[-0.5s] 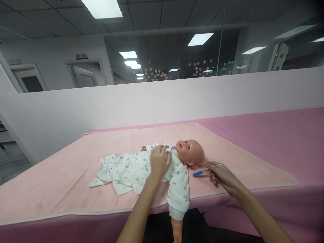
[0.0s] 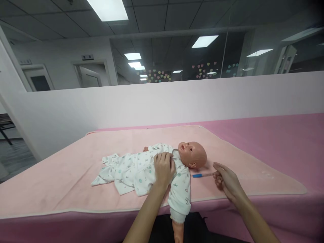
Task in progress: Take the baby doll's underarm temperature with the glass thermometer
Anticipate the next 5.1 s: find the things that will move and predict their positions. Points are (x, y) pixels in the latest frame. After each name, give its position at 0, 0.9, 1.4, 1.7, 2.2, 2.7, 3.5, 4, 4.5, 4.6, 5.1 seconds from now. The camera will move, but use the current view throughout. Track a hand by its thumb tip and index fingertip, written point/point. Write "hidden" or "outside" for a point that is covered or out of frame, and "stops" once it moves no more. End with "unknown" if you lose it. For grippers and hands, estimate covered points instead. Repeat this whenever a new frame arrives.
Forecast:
left hand: (171, 159)/(174, 157) (169, 157)/(171, 158) (169, 157)/(171, 160) (170, 158)/(171, 160) (170, 159)/(171, 161) (164, 160)/(166, 156) (159, 162)/(162, 161) stops
right hand: (213, 165)/(214, 164) (174, 158)/(170, 152) (175, 158)/(173, 151) (175, 158)/(173, 152) (175, 158)/(174, 153) (174, 156)/(174, 153) (175, 156)/(174, 153) (163, 161)/(162, 157) (167, 159)/(167, 154) (166, 160)/(167, 154) (165, 161)/(162, 161)

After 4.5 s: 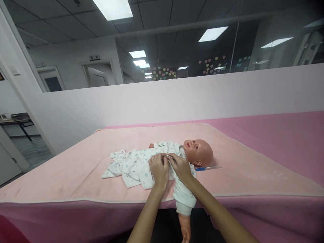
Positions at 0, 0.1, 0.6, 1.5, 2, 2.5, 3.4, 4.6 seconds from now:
left hand: (164, 157)/(167, 157) (165, 157)/(167, 157) (166, 157)/(168, 158) (153, 164)/(156, 163) (153, 162)/(156, 162) (154, 162)/(156, 162) (156, 162)/(160, 159) (150, 161)/(152, 161)
right hand: (172, 156)/(172, 150) (171, 156)/(172, 150) (170, 157)/(167, 157) (166, 162)/(160, 156) (158, 164)/(155, 161) (159, 163)/(156, 162) (161, 159)/(157, 162) (223, 171)/(218, 171)

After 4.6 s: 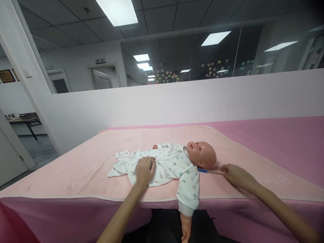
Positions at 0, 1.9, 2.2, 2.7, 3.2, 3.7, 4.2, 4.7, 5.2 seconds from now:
glass thermometer with blue end: (212, 172) (227, 141) (243, 133) (229, 143) (217, 177) stops
left hand: (154, 162)/(156, 162) (154, 161)/(155, 162) (154, 162)/(155, 162) (154, 161)/(156, 162) (171, 150)/(172, 147) (183, 159)/(185, 158) (175, 156)/(175, 154) (166, 138)/(166, 141) (169, 135)/(167, 139)
right hand: (226, 174)/(221, 173) (219, 133)/(217, 142) (225, 133)/(224, 138) (227, 140)/(228, 142) (214, 168)/(210, 174) (209, 164)/(206, 161) (190, 167)/(185, 165) (229, 177)/(220, 172) (231, 173)/(232, 180)

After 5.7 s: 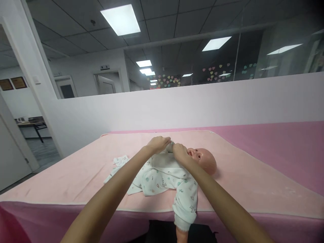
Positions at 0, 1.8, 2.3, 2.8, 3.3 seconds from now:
left hand: (171, 142)/(167, 144) (166, 148)/(163, 156) (167, 147)/(166, 155) (165, 148)/(162, 157) (166, 148)/(163, 156)
right hand: (171, 151)/(173, 151) (198, 143)/(196, 146) (201, 144)/(197, 150) (203, 143)/(199, 148) (197, 143)/(194, 149)

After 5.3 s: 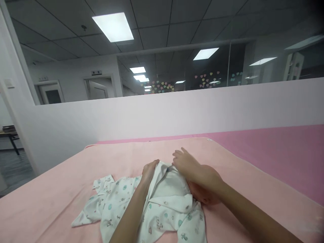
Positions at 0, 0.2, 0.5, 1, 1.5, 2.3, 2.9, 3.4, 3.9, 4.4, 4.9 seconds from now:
glass thermometer with blue end: hidden (172, 148) (197, 172) (238, 226) (243, 229) stops
right hand: (176, 162)/(176, 167) (192, 143)/(189, 155) (223, 176)/(211, 175) (252, 226)/(242, 214) (182, 184)/(174, 182) (183, 185)/(177, 181) (181, 184)/(182, 174) (183, 184)/(182, 179) (174, 191)/(164, 187) (167, 193)/(164, 196) (169, 192)/(164, 195)

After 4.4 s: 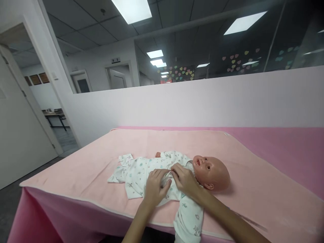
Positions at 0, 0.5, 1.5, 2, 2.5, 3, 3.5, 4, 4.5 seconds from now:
left hand: (170, 180)/(172, 173) (171, 177)/(171, 174) (165, 179)/(168, 179) (159, 179)/(162, 177) (158, 178)/(160, 176) (158, 179)/(159, 175) (156, 178)/(157, 174) stops
right hand: (174, 172)/(171, 174) (175, 172)/(171, 173) (174, 173)/(170, 172) (170, 179)/(164, 178) (168, 179)/(162, 180) (170, 178)/(162, 178) (171, 176)/(162, 178) (171, 177)/(161, 176) (163, 181)/(159, 181)

